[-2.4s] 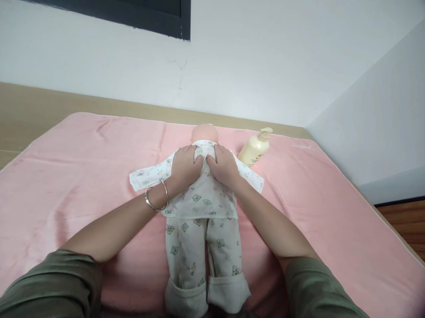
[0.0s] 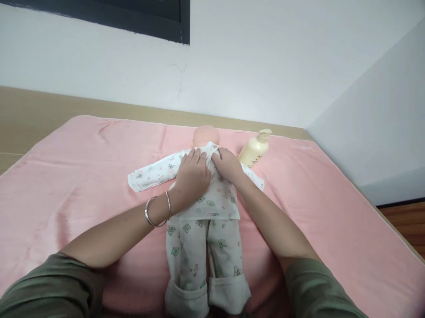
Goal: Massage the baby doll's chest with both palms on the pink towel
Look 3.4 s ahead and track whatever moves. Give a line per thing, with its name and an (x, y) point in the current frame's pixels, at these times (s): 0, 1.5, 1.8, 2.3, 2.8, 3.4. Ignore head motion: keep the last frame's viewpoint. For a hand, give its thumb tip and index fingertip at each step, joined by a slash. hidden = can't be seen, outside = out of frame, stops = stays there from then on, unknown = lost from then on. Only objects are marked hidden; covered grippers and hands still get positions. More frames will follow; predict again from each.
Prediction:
left hand: (203, 165)/(206, 157) (196, 157)/(202, 151) (196, 157)/(200, 150) (196, 157)/(201, 152) (196, 156)/(201, 150) (246, 117)/(252, 121)
right hand: (213, 154)/(212, 156) (211, 155)/(207, 140) (209, 158)/(205, 140) (205, 160)/(200, 148) (203, 166)/(194, 160) (266, 128)/(264, 121)

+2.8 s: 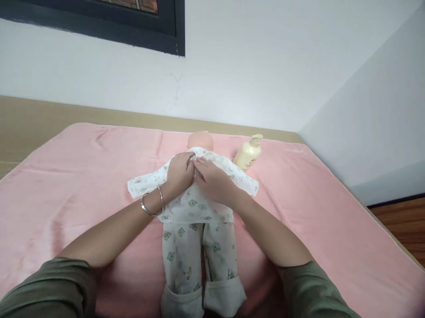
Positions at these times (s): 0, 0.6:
left hand: (192, 161)/(196, 156) (237, 124)/(244, 127)
right hand: (198, 171)/(189, 165) (257, 134)/(255, 127)

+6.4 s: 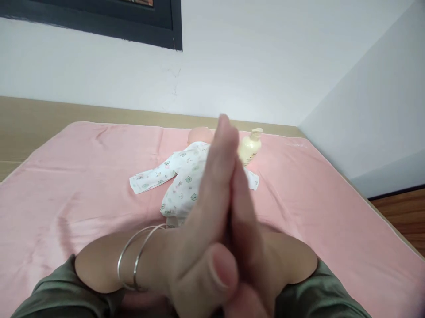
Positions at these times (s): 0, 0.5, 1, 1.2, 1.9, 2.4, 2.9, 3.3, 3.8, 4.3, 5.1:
baby doll in white patterned pajamas: (193, 200) (193, 200) (193, 200) (200, 202) stops

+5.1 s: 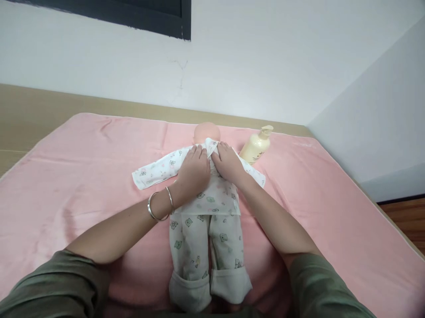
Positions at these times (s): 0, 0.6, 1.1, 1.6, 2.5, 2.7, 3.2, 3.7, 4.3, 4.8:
left hand: (207, 159)/(207, 153) (202, 154)/(203, 145) (206, 158)/(207, 150) (201, 153)/(204, 152) (205, 160)/(207, 157) (198, 151)/(201, 154) (205, 157)/(206, 152) (201, 153)/(203, 145) (201, 152)/(203, 152) (206, 161)/(207, 155)
right hand: (213, 151)/(213, 147) (211, 151)/(211, 144) (210, 154)/(210, 145) (210, 159)/(210, 147) (211, 155)/(214, 145) (206, 162)/(210, 147) (211, 154)/(214, 144) (209, 153)/(213, 141) (208, 160)/(212, 145) (210, 152)/(211, 142)

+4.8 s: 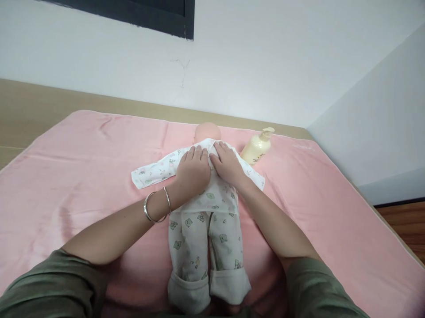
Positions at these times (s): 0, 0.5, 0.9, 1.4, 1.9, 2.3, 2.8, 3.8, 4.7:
left hand: (207, 162)/(209, 156) (205, 158)/(204, 151) (199, 151)/(201, 155) (206, 166)/(209, 165) (199, 153)/(203, 152) (202, 155)/(205, 151) (198, 150)/(202, 149) (207, 162)/(210, 154) unknown
right hand: (212, 153)/(212, 143) (212, 154)/(212, 145) (206, 164)/(208, 149) (213, 153)/(211, 147) (211, 156)/(211, 144) (215, 151)/(210, 145) (203, 170)/(205, 153) (217, 152)/(211, 151) (211, 158)/(213, 144)

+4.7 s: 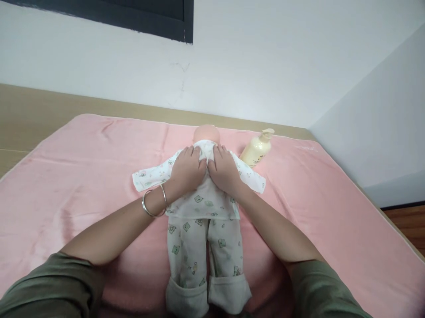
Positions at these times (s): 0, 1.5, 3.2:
right hand: (211, 160)/(212, 146) (210, 161)/(202, 149) (256, 131)/(253, 130)

